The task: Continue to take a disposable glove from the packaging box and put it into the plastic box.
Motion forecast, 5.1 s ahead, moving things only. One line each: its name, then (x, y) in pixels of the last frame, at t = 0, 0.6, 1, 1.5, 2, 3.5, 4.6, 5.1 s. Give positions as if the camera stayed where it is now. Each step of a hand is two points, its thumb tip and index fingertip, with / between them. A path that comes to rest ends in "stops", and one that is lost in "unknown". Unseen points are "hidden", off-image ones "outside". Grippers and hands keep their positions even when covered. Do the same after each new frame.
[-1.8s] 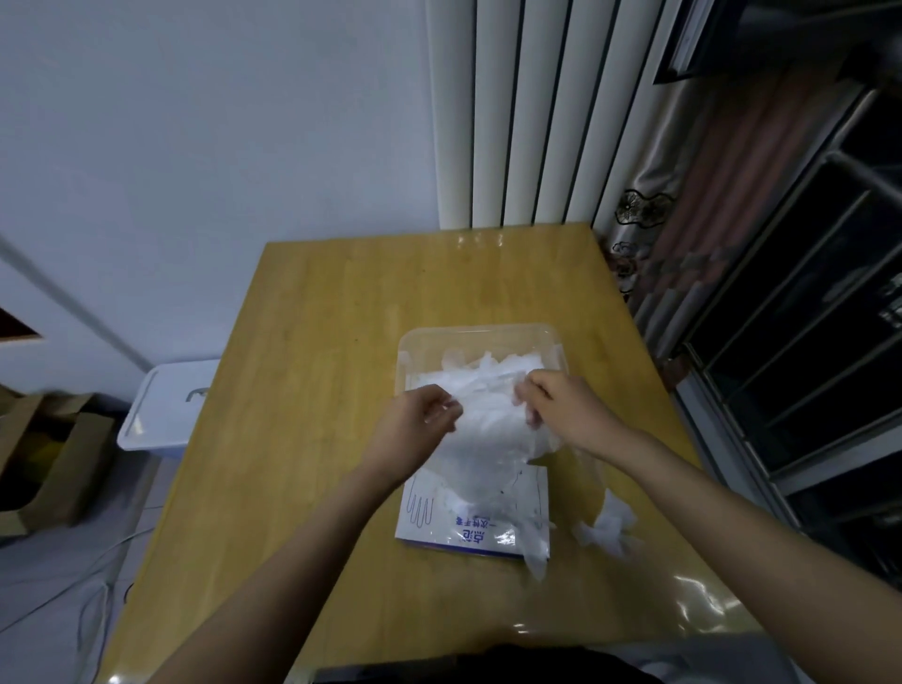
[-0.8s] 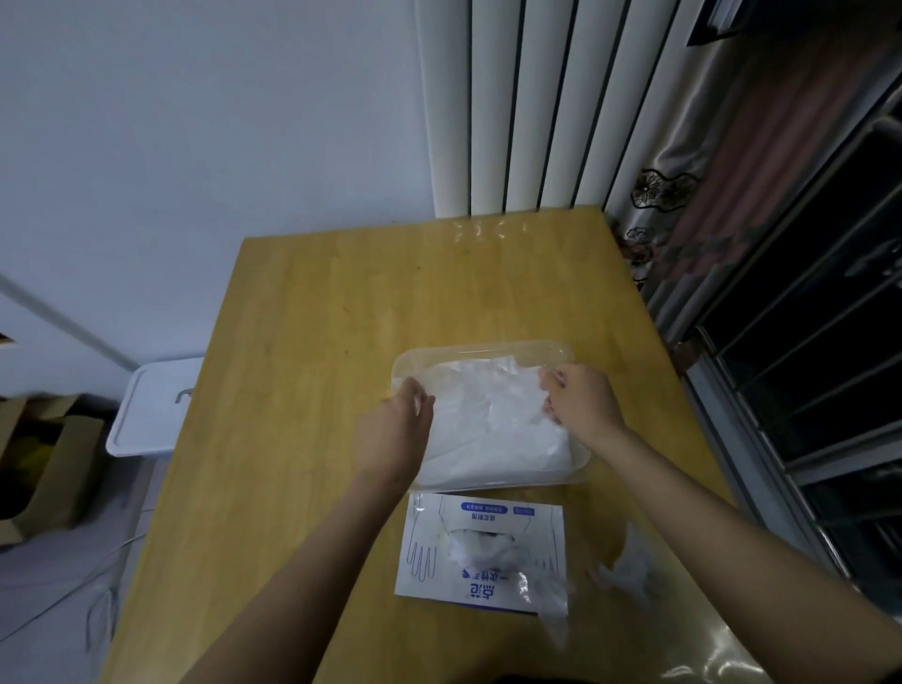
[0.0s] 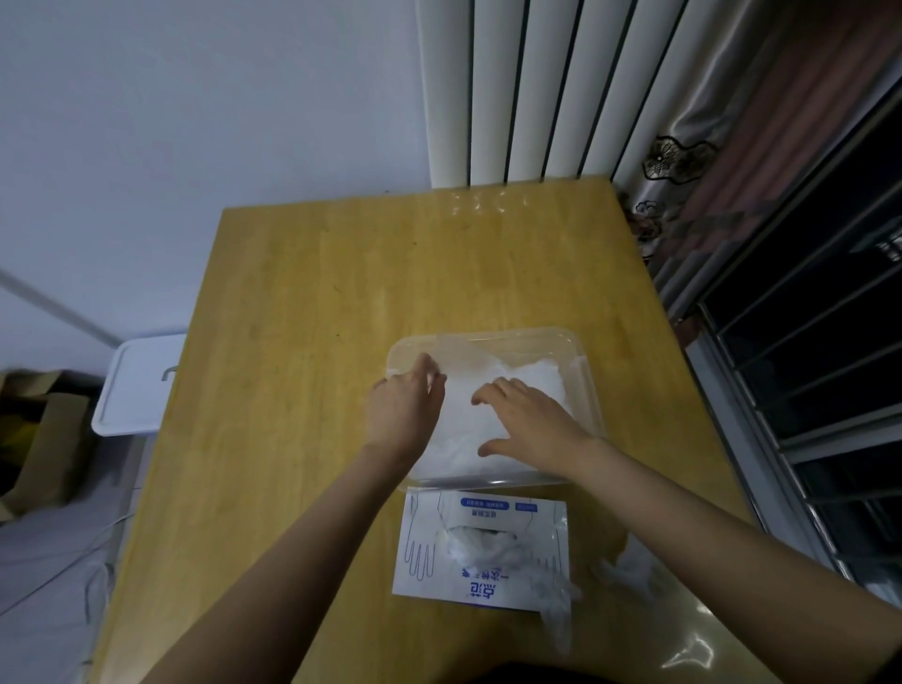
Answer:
clear disposable glove: (472, 402) (539, 342) (500, 390) (484, 417) (484, 412) hidden hidden hidden
clear disposable glove: hidden hidden hidden hidden hidden (507, 542) (501, 469) (444, 425)
left hand: (439, 365)/(431, 364) (484, 318)/(474, 326) (441, 377)/(432, 365) (453, 448)/(465, 391) (443, 438)/(459, 387) (464, 587)/(451, 501) (433, 433)/(463, 451) (400, 383)/(393, 417)
right hand: (473, 444)/(471, 402) (517, 389)/(506, 379) (479, 439)/(471, 437) (499, 443)/(477, 392) (507, 415)/(491, 383) (527, 505)/(519, 511) (537, 390)/(529, 430) (499, 373)/(472, 396)

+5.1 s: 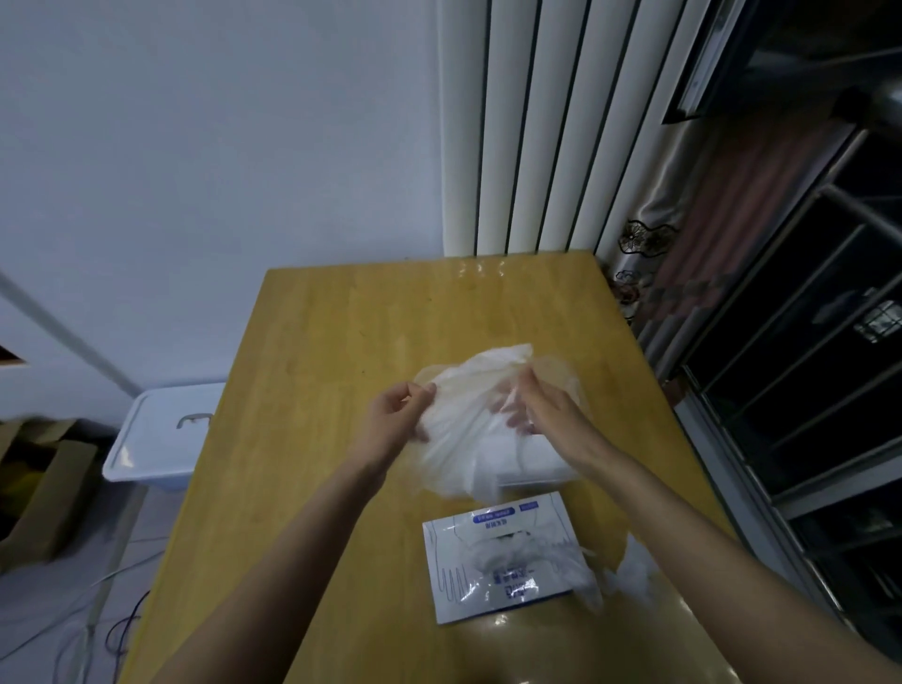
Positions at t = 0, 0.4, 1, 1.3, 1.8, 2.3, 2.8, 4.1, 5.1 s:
clear disposable glove: (468, 416) (471, 428) (493, 414) (489, 426) (493, 438) (496, 437) hidden hidden hidden
left hand: (433, 386)/(428, 410) (434, 430)/(430, 440) (445, 367)/(437, 372) (454, 387)/(449, 368) (480, 466)/(485, 439) (474, 460)/(474, 422) (477, 475)/(500, 461) (487, 571)/(489, 496) (490, 573)/(491, 496)
right hand: (513, 368)/(489, 395) (500, 399)/(500, 415) (539, 391)/(543, 407) (528, 414)/(542, 397) (519, 455)/(497, 426) (527, 454)/(507, 414) (496, 539)/(487, 520) (503, 532)/(503, 538) (517, 501)/(513, 513)

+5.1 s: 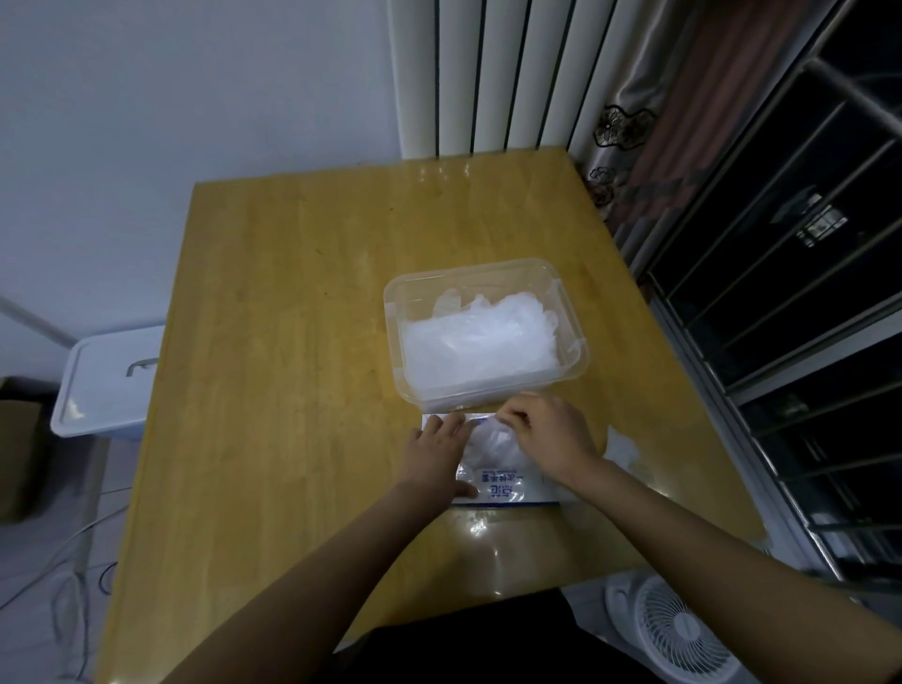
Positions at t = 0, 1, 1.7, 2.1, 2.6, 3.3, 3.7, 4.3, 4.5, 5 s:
clear disposable glove: (492, 441) (504, 433) (530, 409) (560, 329) (512, 328) (471, 316) (469, 327) (472, 328) (479, 305) (484, 289)
left hand: (480, 480)/(475, 407) (506, 436)/(505, 414) (471, 452)/(475, 443) (492, 394)/(490, 399) (483, 319)/(481, 326) (417, 272)/(420, 284) (419, 272)/(418, 281) (453, 270)/(447, 275) (450, 243)/(448, 252) (447, 326)/(449, 332)
right hand: (504, 409)/(500, 421) (515, 416)/(514, 427) (581, 354)/(566, 372) (602, 261)/(585, 281) (564, 241)/(551, 270) (517, 271)/(511, 283) (523, 313)/(525, 304) (465, 297)/(466, 294) (499, 248)/(505, 254) (529, 323)/(496, 324)

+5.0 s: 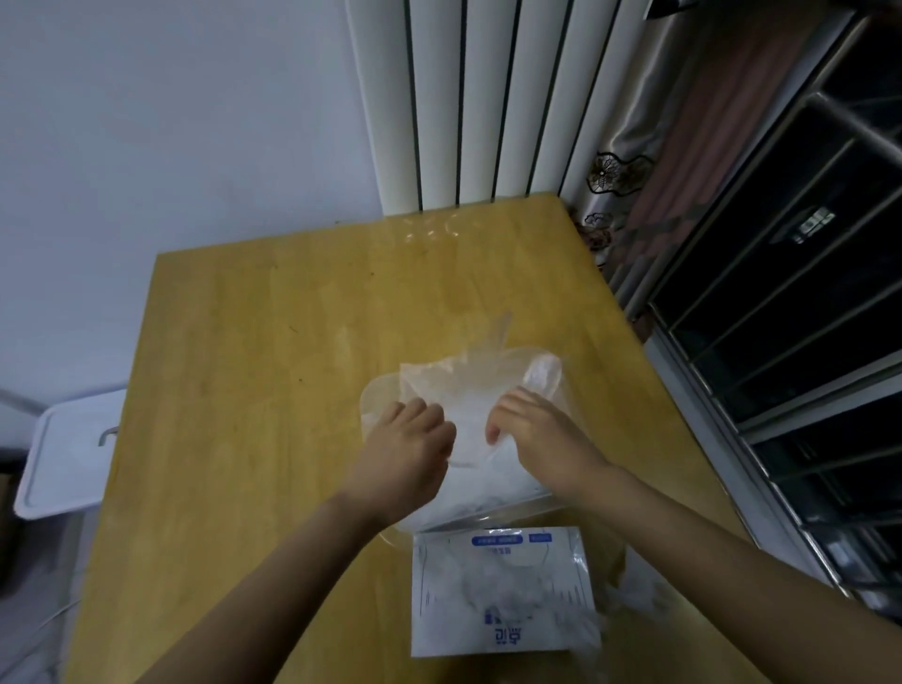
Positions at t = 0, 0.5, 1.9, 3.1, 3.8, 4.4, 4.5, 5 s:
white and blue glove packaging box: (502, 591) (502, 591) (505, 601) (511, 622) (511, 622) (520, 614) (520, 606) (521, 589)
clear disposable glove: (476, 398) (469, 443) hidden hidden hidden hidden hidden hidden
clear disposable glove: hidden hidden (504, 597) (497, 603) (505, 604) (518, 601) (522, 586) (553, 505)
left hand: (434, 450)/(437, 456) (433, 482)/(433, 480) (472, 589)/(504, 554) (475, 571)/(471, 568) (490, 574)/(484, 576) (508, 590)/(506, 560) (505, 581)/(502, 563) (491, 589)/(492, 572)
right hand: (530, 433)/(492, 438) (488, 444)/(474, 447) (502, 578)/(502, 555) (503, 569)/(505, 573) (508, 566)/(514, 572) (531, 540)/(537, 563) (545, 531)/(548, 550) (601, 460)/(604, 477)

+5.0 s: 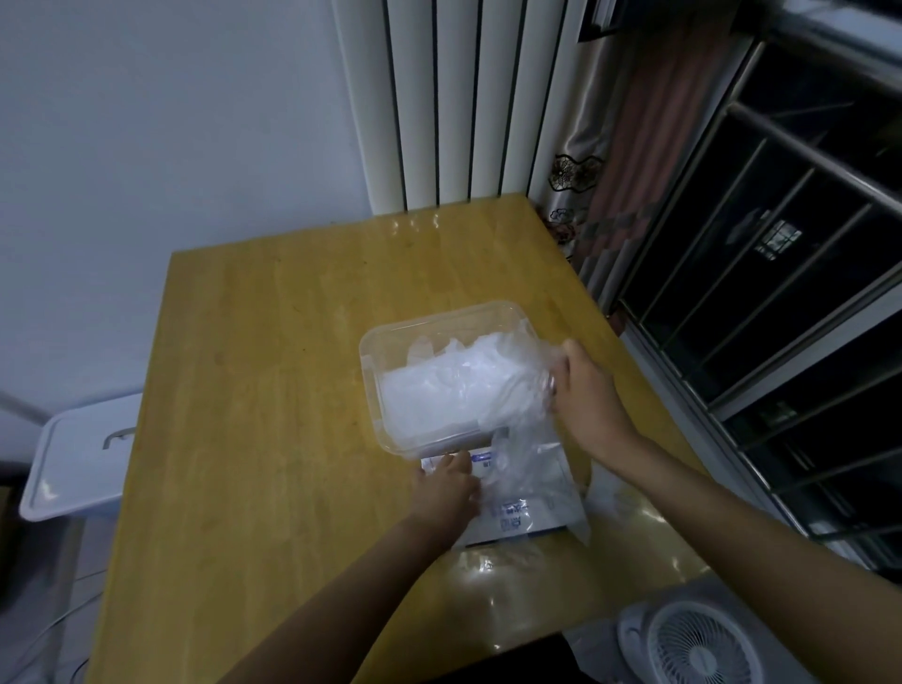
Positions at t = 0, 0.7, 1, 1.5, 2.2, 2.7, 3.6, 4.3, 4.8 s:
clear disposable glove: (519, 402) (496, 361) (467, 364) (473, 346) (455, 358) (452, 366) (449, 318) (454, 377) (453, 390)
left hand: (476, 497)/(477, 487) (486, 389)/(471, 375) (436, 349)/(425, 336) (437, 356)/(434, 364) (430, 345)/(436, 351) (417, 302)/(424, 287) (395, 355)/(426, 349) (446, 370)/(441, 357) (429, 426)/(444, 383)
right hand: (555, 364)/(556, 372) (488, 318)/(516, 335) (485, 333)/(516, 344) (497, 334)/(495, 338) (450, 393)/(463, 313) (474, 312)/(468, 320) (492, 337)/(476, 335) (461, 371)/(452, 352) (468, 411)/(452, 372)

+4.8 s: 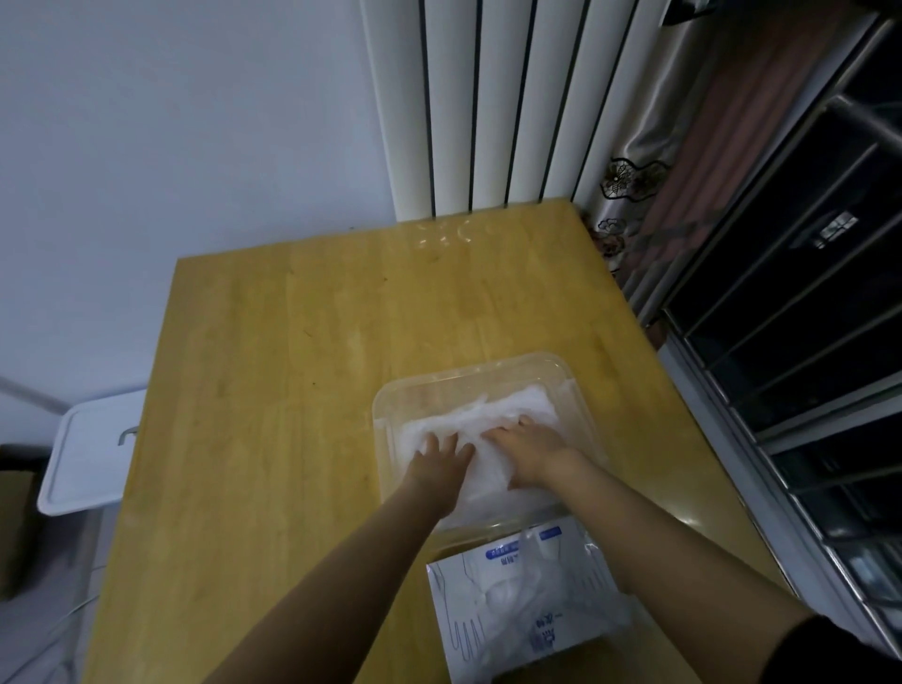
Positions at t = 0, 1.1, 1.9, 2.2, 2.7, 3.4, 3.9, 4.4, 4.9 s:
clear disposable glove: (531, 595) (523, 609) (555, 507) (549, 502) (544, 505) (502, 471) (475, 481) (495, 455) (498, 393)
left hand: (449, 491)/(468, 436) (508, 649)/(508, 565) (591, 597)/(573, 487) (519, 512)/(502, 525) (566, 556)/(524, 457) (519, 462)/(504, 427) (460, 410)/(468, 422) (461, 373)/(468, 398) (441, 437)/(450, 434)
right hand: (495, 478)/(479, 425) (540, 563)/(538, 572) (569, 457)/(590, 482) (578, 437)/(582, 436) (547, 413)/(544, 403) (534, 407)/(507, 419) (502, 432)/(535, 446) (516, 424)/(530, 410) (543, 435)/(507, 443)

